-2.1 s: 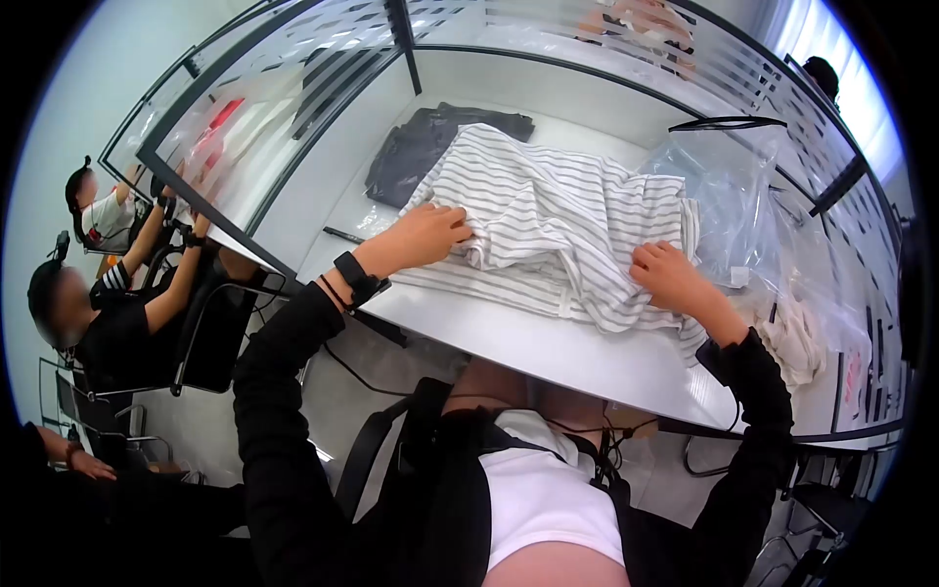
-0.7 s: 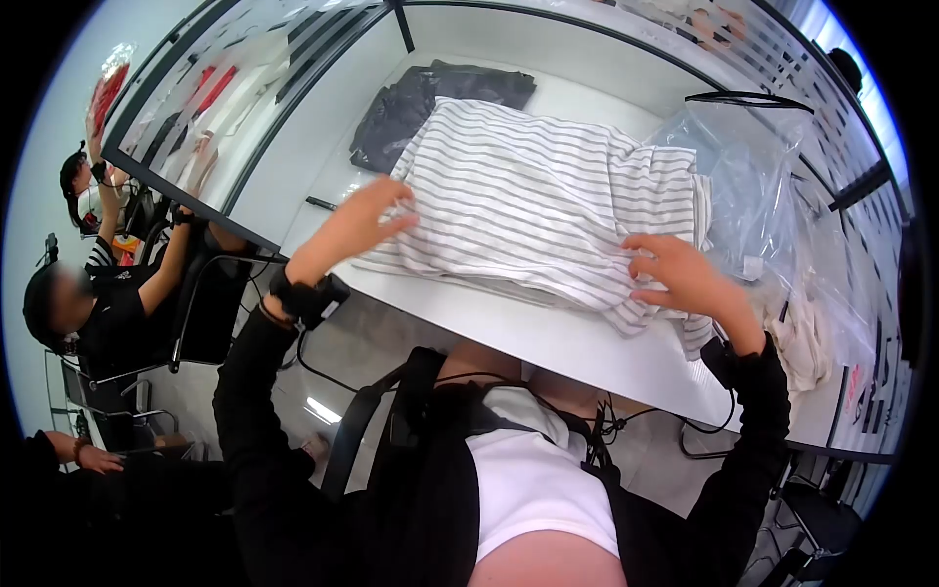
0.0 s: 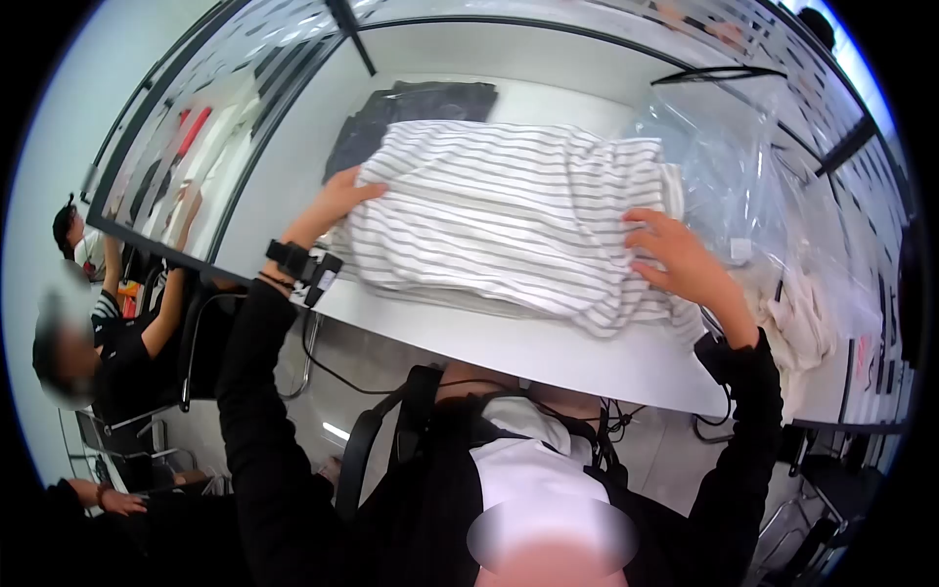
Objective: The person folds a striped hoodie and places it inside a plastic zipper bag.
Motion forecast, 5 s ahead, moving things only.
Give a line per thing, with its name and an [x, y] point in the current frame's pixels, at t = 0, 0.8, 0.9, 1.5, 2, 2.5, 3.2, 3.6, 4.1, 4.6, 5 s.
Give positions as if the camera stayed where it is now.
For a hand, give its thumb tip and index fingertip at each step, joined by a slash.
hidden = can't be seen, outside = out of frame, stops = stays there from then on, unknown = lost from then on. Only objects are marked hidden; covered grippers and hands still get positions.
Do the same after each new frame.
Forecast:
white and grey striped hoodie: [506, 220] [541, 239] [539, 238] [555, 239] [553, 240] [548, 238] [540, 237] [542, 231] [556, 217] [569, 223] [573, 233]
left hand: [387, 186]/[388, 173] [591, 295]/[589, 242] [580, 337]/[607, 276] [577, 253]/[595, 218] [559, 286]/[580, 260] [611, 357]/[620, 291] [480, 212]/[451, 189] [488, 225]/[478, 202] [477, 210]/[460, 191] [670, 97]/[670, 81] [669, 96]/[671, 88]
right hand: [638, 268]/[635, 248] [629, 326]/[638, 302] [624, 339]/[635, 315] [637, 287]/[639, 292] [629, 295]/[637, 289] [615, 374]/[612, 346] [614, 222]/[611, 233] [585, 235]/[593, 206] [604, 211]/[607, 182] [603, 220]/[601, 184] [603, 221]/[601, 183]

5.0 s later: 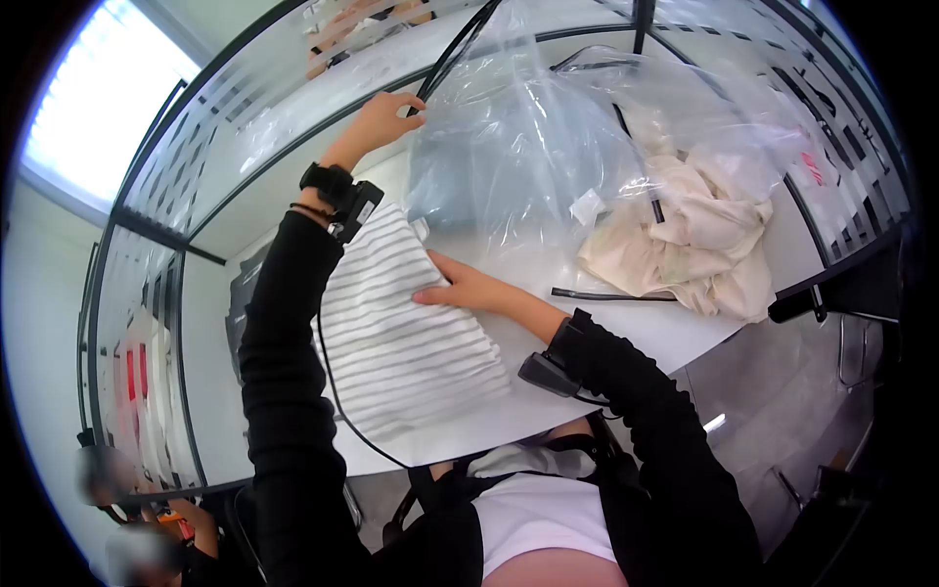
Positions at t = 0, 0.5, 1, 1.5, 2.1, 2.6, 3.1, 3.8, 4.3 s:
white and grey striped hoodie: [403, 323] [391, 342] [375, 353] [360, 356] [362, 352] [376, 368] [373, 361] [377, 337] [376, 338]
left hand: [418, 121]/[419, 109] [380, 349]/[382, 330] [324, 381]/[325, 364] [287, 449]/[287, 438] [267, 399]/[270, 389] [292, 336]/[300, 326] [298, 326]/[303, 315] [305, 291]/[316, 286] [319, 303]/[319, 287]
right hand: [417, 298]/[407, 257] [412, 301]/[411, 261] [430, 306]/[433, 278] [436, 297]/[436, 277] [453, 308]/[447, 283] [442, 301]/[443, 283] [443, 298]/[445, 282] [445, 304]/[445, 285] [443, 309]/[442, 282]

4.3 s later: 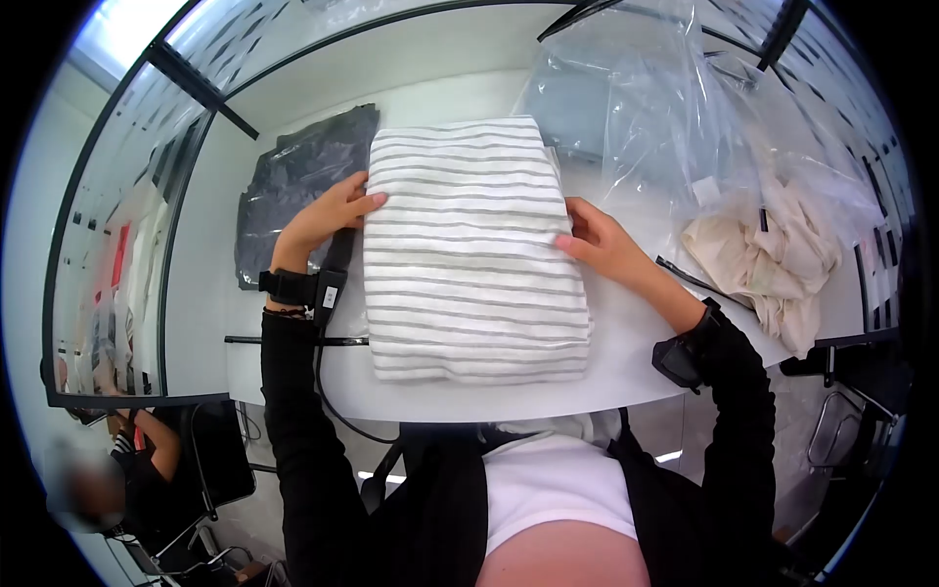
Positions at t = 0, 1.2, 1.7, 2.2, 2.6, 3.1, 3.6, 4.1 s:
white and grey striped hoodie: [472, 249] [469, 246] [474, 248] [484, 248] [497, 250] [481, 254] stops
clear plastic bag with black zipper: [653, 106] [653, 106] [653, 106] [653, 106] [664, 92] [592, 84] [579, 177] [620, 195]
left hand: [385, 194]/[381, 179] [387, 199]/[390, 190] [402, 203]/[382, 202] [540, 64]/[544, 36] [584, 23]/[590, 13] [386, 94]/[379, 81] [394, 264]/[394, 245] [553, 391]/[553, 311]
right hand: [554, 240]/[547, 212] [555, 243]/[551, 214] [554, 242]/[546, 215] [554, 247]/[549, 225] [555, 248]/[547, 219] [712, 191]/[684, 198] [703, 180]/[689, 180] [805, 135]/[778, 122]

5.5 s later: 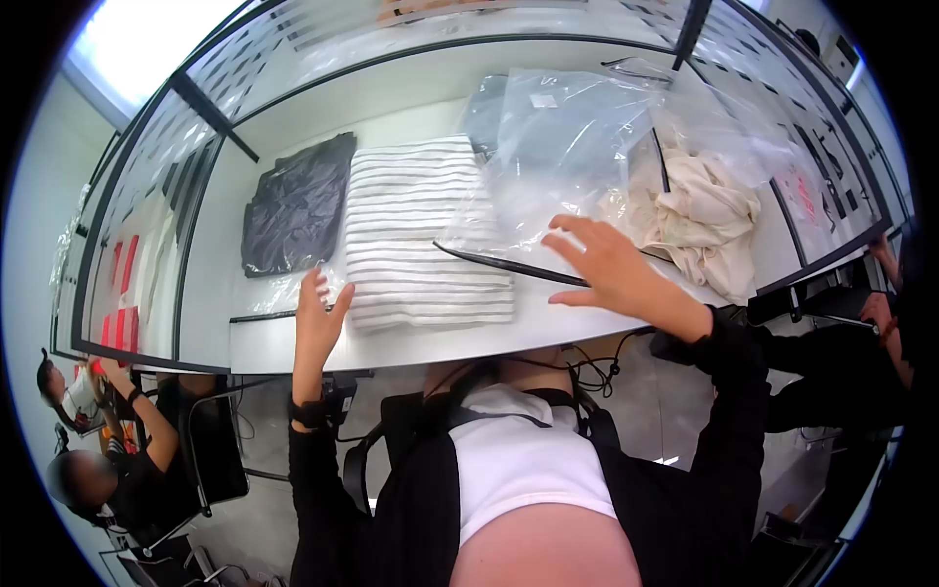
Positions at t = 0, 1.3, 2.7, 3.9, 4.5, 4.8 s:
white and grey striped hoodie: [425, 232] [357, 259] [390, 294] [419, 311] [421, 295] [413, 279]
clear plastic bag with black zipper: [550, 169] [550, 169] [550, 163] [519, 165] [514, 177] [518, 185]
left hand: [350, 289]/[321, 271] [317, 312]/[307, 296] [347, 280]/[356, 274] [373, 293]/[376, 272] [382, 263]/[392, 269] [370, 247]/[383, 253]
right hand: [562, 286]/[554, 240] [415, 195]/[442, 183] [576, 261]/[565, 223] [513, 216]/[529, 224] [480, 258]/[495, 260] [491, 282]/[501, 278]

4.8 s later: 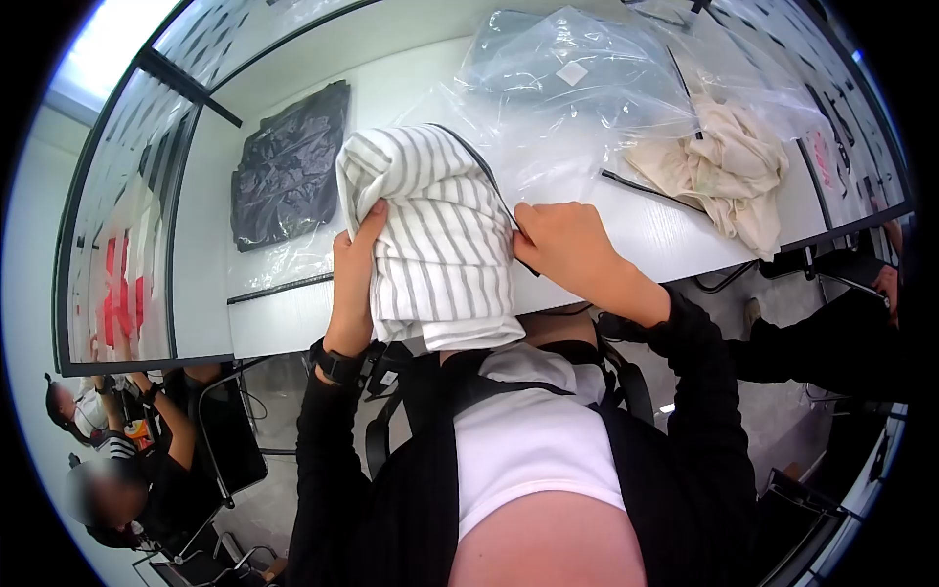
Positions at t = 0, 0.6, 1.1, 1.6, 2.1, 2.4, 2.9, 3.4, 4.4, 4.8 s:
white and grey striped hoodie: [433, 235] [433, 220] [439, 215] [398, 254] [391, 240] [402, 241] [430, 238] [438, 252] [435, 232] [433, 228]
clear plastic bag with black zipper: [550, 125] [551, 121] [551, 116] [539, 115] [529, 124] [527, 118] [539, 106] [533, 100] [540, 108] [541, 108]
left hand: [384, 202]/[397, 207] [397, 202]/[401, 202] [402, 208]/[403, 206] [354, 250]/[353, 240] [347, 234]/[333, 218] [426, 221]/[413, 191] [448, 182]/[451, 153] [462, 176]/[475, 140] [523, 291]/[547, 229] [499, 227]/[527, 191]
right hand: [525, 234]/[537, 229] [513, 242]/[517, 235] [509, 205]/[509, 193] [516, 183]/[529, 189] [495, 195]/[515, 207] [491, 192]/[509, 195] [517, 173]/[532, 177] [510, 185]/[518, 176] [551, 203]/[557, 197] [559, 203]/[565, 197]

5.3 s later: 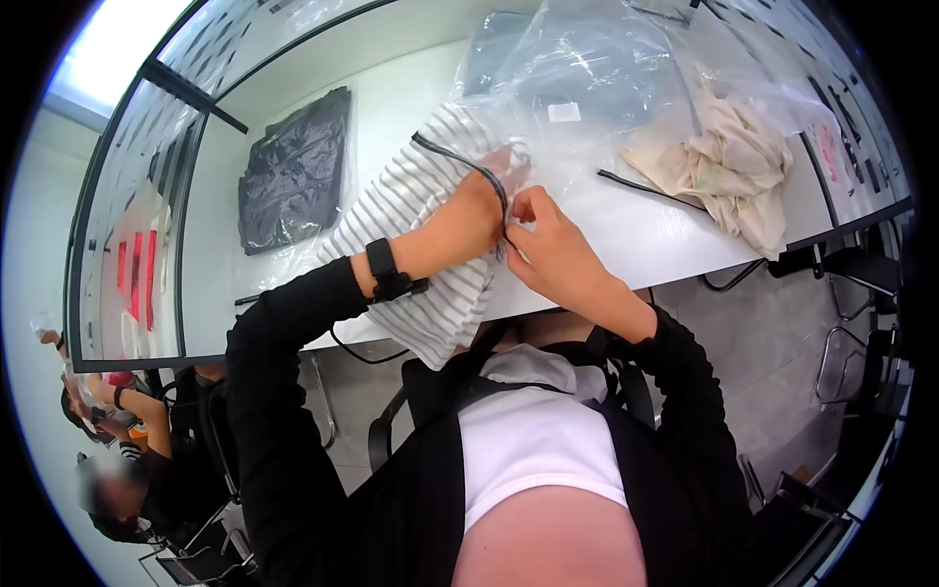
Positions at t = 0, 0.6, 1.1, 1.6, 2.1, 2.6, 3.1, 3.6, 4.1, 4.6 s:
white and grey striped hoodie: [425, 227] [427, 233] [425, 232] [435, 221] [462, 189] [445, 176] [439, 177] [436, 212] [440, 214] [433, 184]
clear plastic bag with black zipper: [550, 117] [538, 106] [525, 99] [528, 100] [545, 82] [537, 72] [547, 86] [523, 109] [515, 107] [519, 99]
left hand: [507, 219]/[530, 170] [398, 250]/[401, 213] [354, 270]/[376, 266] [386, 233]/[410, 225] [410, 200]/[451, 192] [391, 184]/[438, 165] [402, 178]/[454, 173] [399, 217]/[421, 211] [375, 284]/[389, 242] [402, 205]/[413, 169]
right hand: [513, 245]/[519, 236] [518, 209]/[522, 185] [494, 193]/[488, 179] [486, 202]/[478, 182] [476, 210]/[464, 184] [519, 173]/[523, 157] [455, 236]/[452, 203] [489, 228]/[495, 207] [504, 272]/[466, 224] [477, 199]/[465, 170]

